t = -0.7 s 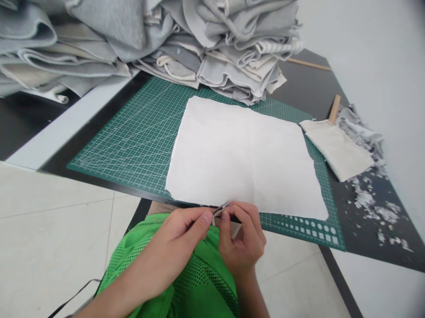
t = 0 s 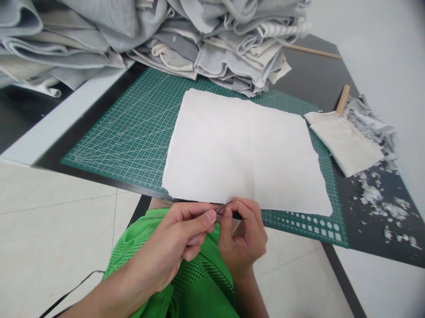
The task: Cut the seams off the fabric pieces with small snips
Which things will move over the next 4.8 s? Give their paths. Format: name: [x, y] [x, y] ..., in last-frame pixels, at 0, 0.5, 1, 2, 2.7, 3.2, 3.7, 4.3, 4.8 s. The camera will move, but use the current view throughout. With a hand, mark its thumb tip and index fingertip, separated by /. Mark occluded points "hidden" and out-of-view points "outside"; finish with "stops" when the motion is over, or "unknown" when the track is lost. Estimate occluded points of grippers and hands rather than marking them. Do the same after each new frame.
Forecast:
small blue-handled thread snips: [218, 210] [219, 209] [199, 215] hidden hidden [182, 203] [181, 192] [183, 163] [181, 164]
white rectangular fabric piece: [244, 150] [245, 150] [246, 151] [246, 151] [246, 151] [246, 151] [252, 150] [253, 137] [247, 136]
left hand: [223, 213]/[222, 219] [223, 210]/[221, 221] [194, 220]/[200, 212] unknown
right hand: [228, 211]/[227, 209] [230, 212]/[228, 210] [255, 216]/[252, 218] [408, 204]/[403, 205] [415, 199]/[410, 194] [300, 216]/[299, 204] [239, 205]/[234, 200] [229, 184]/[224, 180] [228, 181]/[219, 181]

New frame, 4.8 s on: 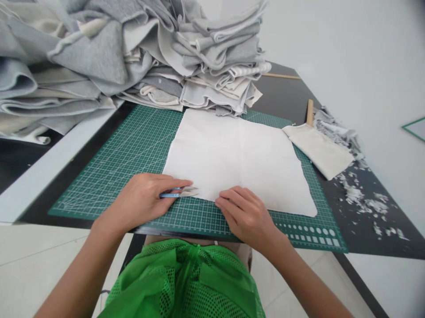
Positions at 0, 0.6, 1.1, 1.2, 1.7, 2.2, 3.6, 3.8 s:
small blue-handled thread snips: [177, 193] [177, 193] [177, 195] [176, 196] [216, 209] [219, 209] [222, 213] [223, 212]
left hand: [169, 194]/[192, 183] [172, 194]/[191, 183] [183, 196]/[194, 183] [190, 200]/[198, 183] [213, 212]/[215, 234] [216, 209]/[210, 238] [228, 204]/[234, 215] [231, 203]/[235, 213]
right hand: [224, 205]/[216, 206] [230, 203]/[224, 207] [232, 198]/[230, 204] [231, 197]/[231, 203] [232, 197]/[231, 202] [233, 199]/[232, 203] [241, 199]/[237, 202] [241, 199]/[237, 202]

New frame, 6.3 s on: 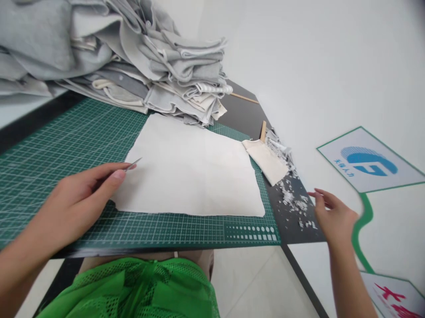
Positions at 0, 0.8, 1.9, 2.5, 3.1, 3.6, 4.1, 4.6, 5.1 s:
small blue-handled thread snips: [125, 170] [113, 184] hidden [110, 181] [111, 184] [111, 188] [139, 192] [153, 191] [158, 191]
white rectangular fabric piece: [191, 170] [191, 170] [191, 170] [191, 170] [191, 170] [198, 170] [200, 165] [204, 162] [207, 161]
left hand: [124, 177]/[129, 169] [134, 188]/[129, 173] unknown
right hand: [316, 195]/[313, 191] [272, 209]/[269, 203] [270, 213]/[272, 207] [273, 215]/[278, 208] [163, 211]/[154, 207] [160, 201]/[155, 202] [161, 193]/[160, 195] [164, 192]/[162, 195] [170, 189]/[161, 196]

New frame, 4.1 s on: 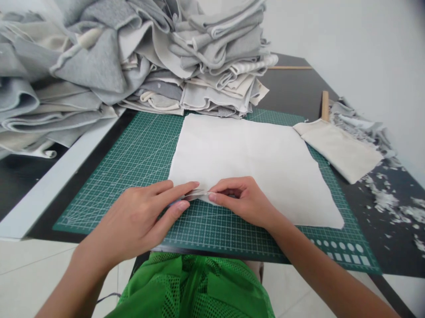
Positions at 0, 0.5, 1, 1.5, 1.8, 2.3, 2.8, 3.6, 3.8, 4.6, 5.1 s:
small blue-handled thread snips: [187, 197] [201, 197] [205, 197] [205, 195] [205, 197] [206, 196] [204, 196] [206, 195] [206, 196] [206, 196] [195, 196]
left hand: [183, 206]/[198, 185] [194, 207]/[207, 185] [197, 203]/[212, 186] [198, 201]/[213, 185] [196, 203]/[212, 187] [196, 202]/[211, 188] [196, 203]/[210, 188] [198, 202]/[210, 189] [199, 202]/[212, 189] [201, 200]/[212, 190] [198, 199]/[211, 189]
right hand: [208, 198]/[206, 200] [211, 197]/[208, 199] [216, 194]/[208, 201] [217, 193]/[207, 199] [218, 195]/[212, 203] [218, 196]/[213, 204] [218, 195]/[214, 202] [216, 195]/[211, 198] stops

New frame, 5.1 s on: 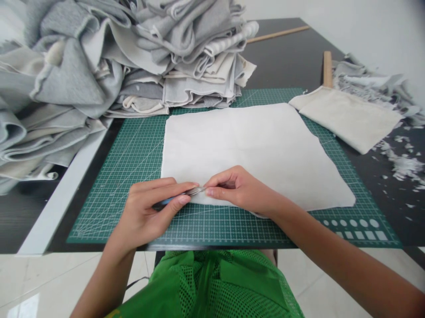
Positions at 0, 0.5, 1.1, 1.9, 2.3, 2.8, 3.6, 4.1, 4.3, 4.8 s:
small blue-handled thread snips: [182, 196] [164, 197] [317, 208] outside [418, 163] [152, 172] [145, 155] [148, 155] [144, 151] [149, 152]
white rectangular fabric piece: [246, 157] [246, 156] [236, 164] stops
left hand: [187, 198]/[197, 187] [177, 198]/[189, 187] [332, 217]/[353, 198] outside outside [163, 180]/[165, 154] [153, 157]/[162, 142] [155, 153]/[163, 142] [151, 148]/[159, 138] [155, 149]/[164, 140]
right hand: [204, 193]/[200, 199] [202, 201]/[199, 207] [326, 192]/[304, 190] outside outside [288, 217]/[278, 213] [183, 217]/[171, 218] [180, 216]/[165, 218] [179, 218]/[164, 220] [178, 225]/[165, 221]

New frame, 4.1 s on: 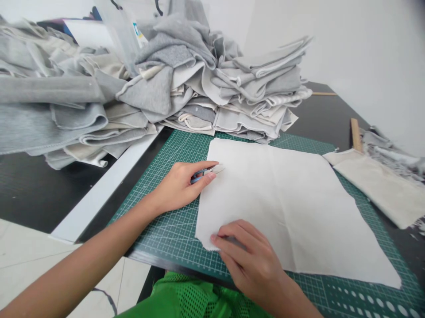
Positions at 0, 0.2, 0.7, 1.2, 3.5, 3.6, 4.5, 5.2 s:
small blue-handled thread snips: [205, 173] [201, 168] [203, 170] [204, 171] [202, 167] [202, 167] [203, 166] [185, 212]
left hand: [215, 174]/[219, 164] [212, 169]/[214, 159] [213, 170]/[216, 162] [213, 174]/[216, 164] [209, 165]/[216, 162] [209, 165]/[216, 162] [207, 165]/[216, 161] [192, 215]/[205, 200]
right hand: [225, 245]/[211, 243] [224, 247]/[212, 245] [220, 255]/[210, 246] [248, 233]/[239, 230] unknown

